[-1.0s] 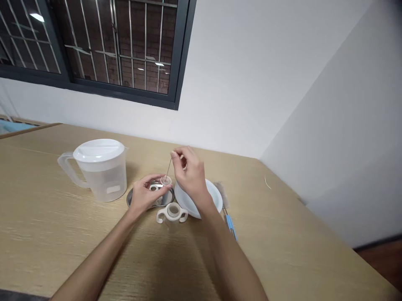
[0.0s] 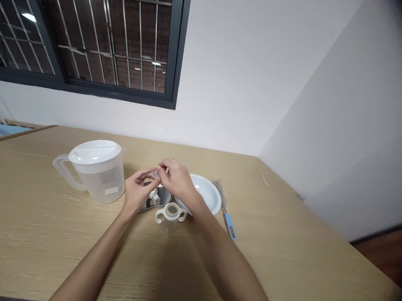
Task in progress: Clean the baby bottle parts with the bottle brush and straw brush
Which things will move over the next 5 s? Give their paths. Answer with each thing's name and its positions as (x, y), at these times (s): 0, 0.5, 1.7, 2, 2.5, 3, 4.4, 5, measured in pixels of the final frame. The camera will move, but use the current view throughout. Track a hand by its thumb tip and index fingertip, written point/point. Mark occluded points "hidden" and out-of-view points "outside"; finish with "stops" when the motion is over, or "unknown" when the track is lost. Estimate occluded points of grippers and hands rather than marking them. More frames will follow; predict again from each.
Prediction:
thin wire straw brush: (157, 171) (159, 171) (162, 171) (163, 169) (164, 168) (163, 169) (159, 168) (164, 165)
right hand: (161, 167)/(158, 170) (162, 169)/(160, 172) (164, 165)/(162, 169) (167, 161)/(164, 164) (168, 160)/(165, 164) (166, 161)/(164, 166) (160, 167)/(157, 173) (170, 157)/(165, 161)

